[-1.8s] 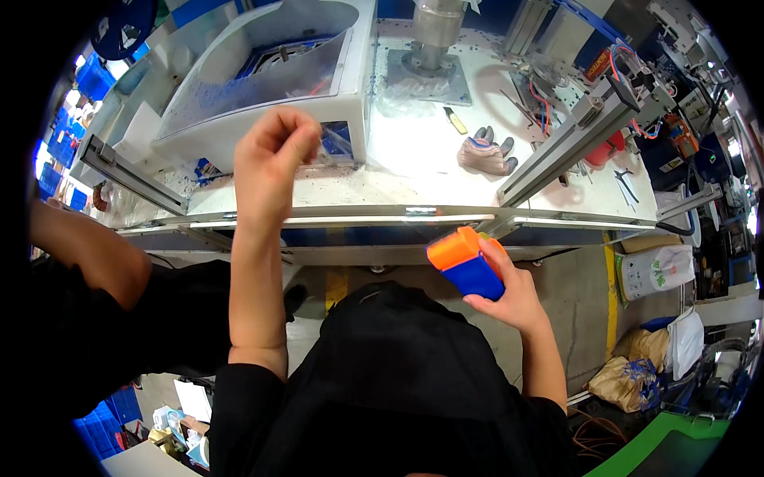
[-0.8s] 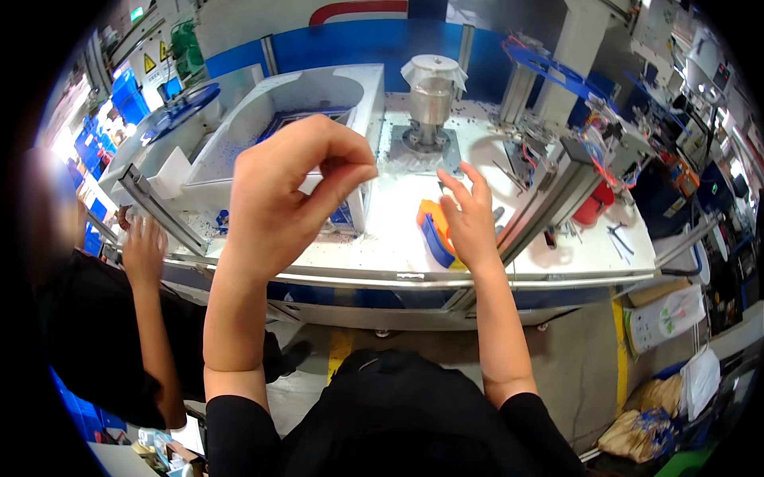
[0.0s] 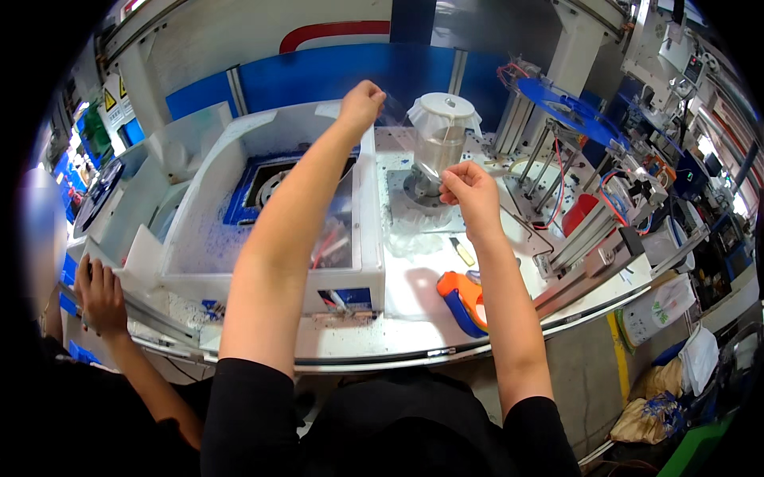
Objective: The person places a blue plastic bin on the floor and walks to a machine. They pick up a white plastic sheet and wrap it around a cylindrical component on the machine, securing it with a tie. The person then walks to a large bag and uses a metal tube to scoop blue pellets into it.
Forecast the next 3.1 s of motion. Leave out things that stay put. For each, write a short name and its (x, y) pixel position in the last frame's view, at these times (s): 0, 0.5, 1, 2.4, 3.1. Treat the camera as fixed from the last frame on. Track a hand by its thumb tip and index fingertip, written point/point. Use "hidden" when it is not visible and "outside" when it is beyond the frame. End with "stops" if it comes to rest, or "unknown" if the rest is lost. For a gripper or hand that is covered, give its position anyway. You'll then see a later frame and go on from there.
clear tape strip: (411, 141) (438, 138) (455, 131) (442, 132) (437, 134)
left hand: (384, 93)/(382, 98) (401, 104)/(400, 108) (406, 109)/(404, 113) (401, 122)/(395, 110) (403, 110)/(408, 113)
right hand: (445, 173)/(447, 174) (474, 160)/(475, 162) (493, 139)/(496, 142) (489, 126)/(488, 127) (469, 118)/(466, 119)

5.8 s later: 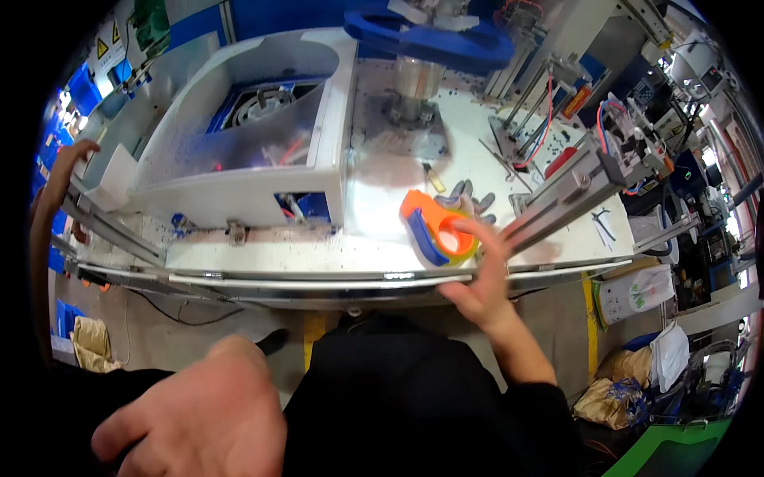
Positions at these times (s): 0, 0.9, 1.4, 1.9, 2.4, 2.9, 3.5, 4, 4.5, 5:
orange and blue tape dispenser: (437, 230) (446, 275) (453, 284) (468, 189) (459, 180) (448, 170) stops
clear tape strip: hidden (426, 237) (392, 167) (579, 218) (442, 64) outside (408, 23) (387, 26) (385, 29) (385, 37)
left hand: outside (428, 228)/(424, 236) (339, 79)/(335, 73) (560, 151)/(573, 132) outside outside (366, 9)/(368, 11) (365, 17)/(367, 21) (363, 23)/(365, 25) (372, 30)/(376, 34)
right hand: (445, 296)/(485, 237) (446, 311)/(458, 285) (449, 316)/(465, 288) (440, 194)/(472, 185) (437, 157)/(440, 100) (516, 36)/(513, 20) (473, 29)/(459, 23) (472, 38)/(453, 32) (477, 43)/(457, 37) (473, 48)/(456, 45)

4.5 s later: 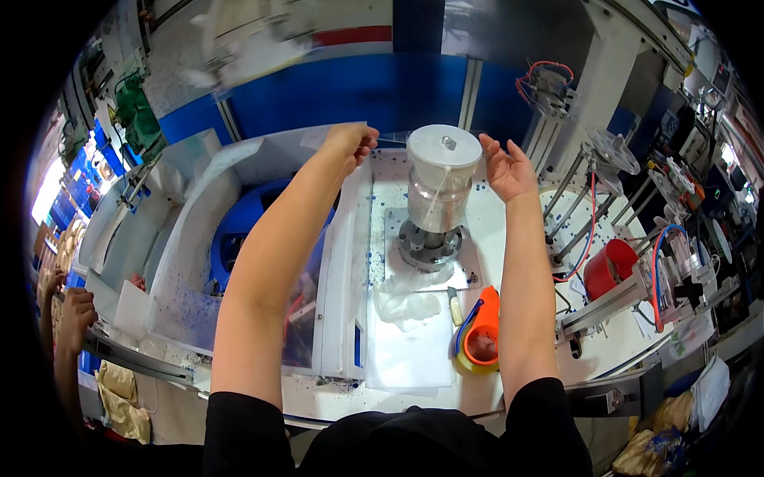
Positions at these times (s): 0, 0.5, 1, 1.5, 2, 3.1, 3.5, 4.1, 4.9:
clear tape strip: (401, 137) (401, 153) hidden hidden hidden hidden hidden hidden hidden
crumpled translucent plastic sheet: (406, 302) (406, 302) (406, 302) (406, 302) (406, 302) (406, 302) (406, 302) (406, 302) (410, 375)
left hand: (373, 133)/(376, 134) (384, 148)/(389, 152) (394, 175)/(398, 171) (441, 169)/(393, 141) (453, 192)/(397, 137) (396, 119)/(411, 120) (393, 119)/(409, 115) (316, 186)/(408, 131) (397, 389)/(398, 368)
right hand: (508, 141)/(484, 136) (504, 151)/(484, 149) (533, 184)/(526, 177) (499, 167)/(473, 147) (453, 155)/(448, 142) (507, 131)/(459, 129) (481, 146)/(475, 136) (421, 280)/(427, 260) (445, 385)/(464, 362)

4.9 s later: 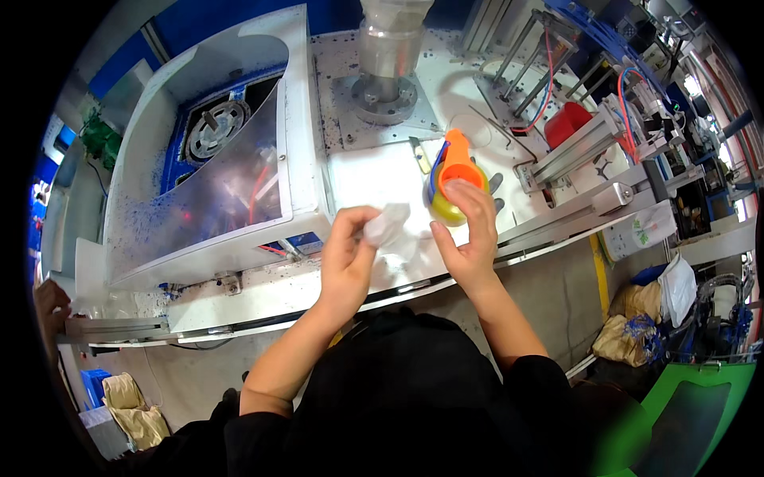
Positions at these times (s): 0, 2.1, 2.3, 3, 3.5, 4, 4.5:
crumpled translucent plastic sheet: (389, 229) hidden hidden outside (190, 470) outside (104, 440)
grey work glove: (494, 192) (322, 464) outside outside outside outside outside
left hand: (380, 237)/(376, 212) outside outside outside outside outside outside
right hand: (432, 225)/(449, 190) (325, 467)/(317, 471) outside outside outside outside unknown

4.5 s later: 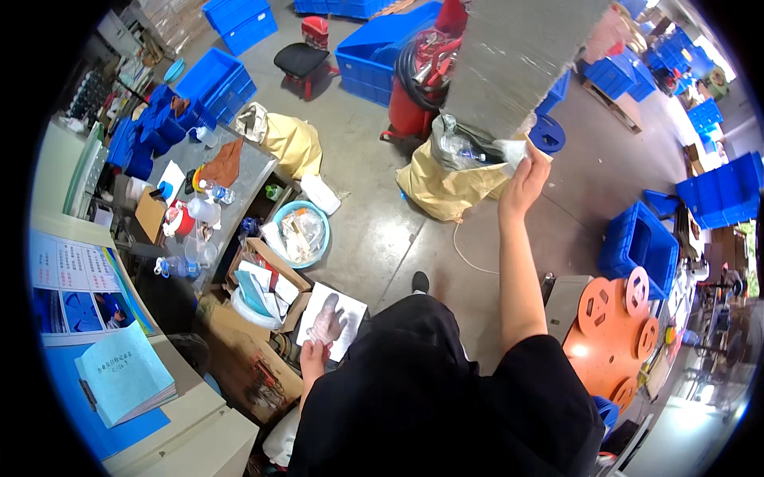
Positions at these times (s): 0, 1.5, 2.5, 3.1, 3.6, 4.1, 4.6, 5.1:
grey work glove: (326, 323) (326, 468) outside outside outside outside outside outside
left hand: (318, 339)/(321, 340) (333, 461)/(332, 463) outside outside outside outside outside outside
right hand: (520, 160)/(527, 148) (319, 459)/(329, 455) outside (249, 473)/(250, 471) outside outside outside outside

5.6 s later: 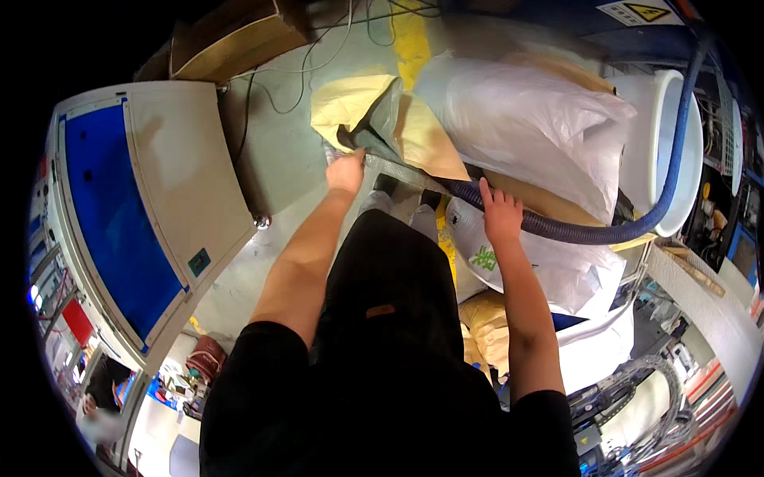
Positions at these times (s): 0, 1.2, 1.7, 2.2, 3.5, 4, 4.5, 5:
grey work glove: (332, 155) (453, 226) (636, 297) (617, 213) (367, 255) (365, 268) (355, 286) (337, 312)
metal suction tube with hose: (472, 193) (663, 336) (733, 335) (740, 317) (710, 264) (652, 164) (628, 165) (623, 193)
left hand: (358, 167)/(360, 155) (482, 211)/(502, 142) (691, 270)/(706, 241) (656, 204)/(650, 183) (366, 230)/(355, 215) (363, 249)/(353, 235) (348, 276)/(338, 262) (337, 312)/(320, 305)
right hand: (488, 214)/(486, 180) (685, 397)/(714, 365) unknown

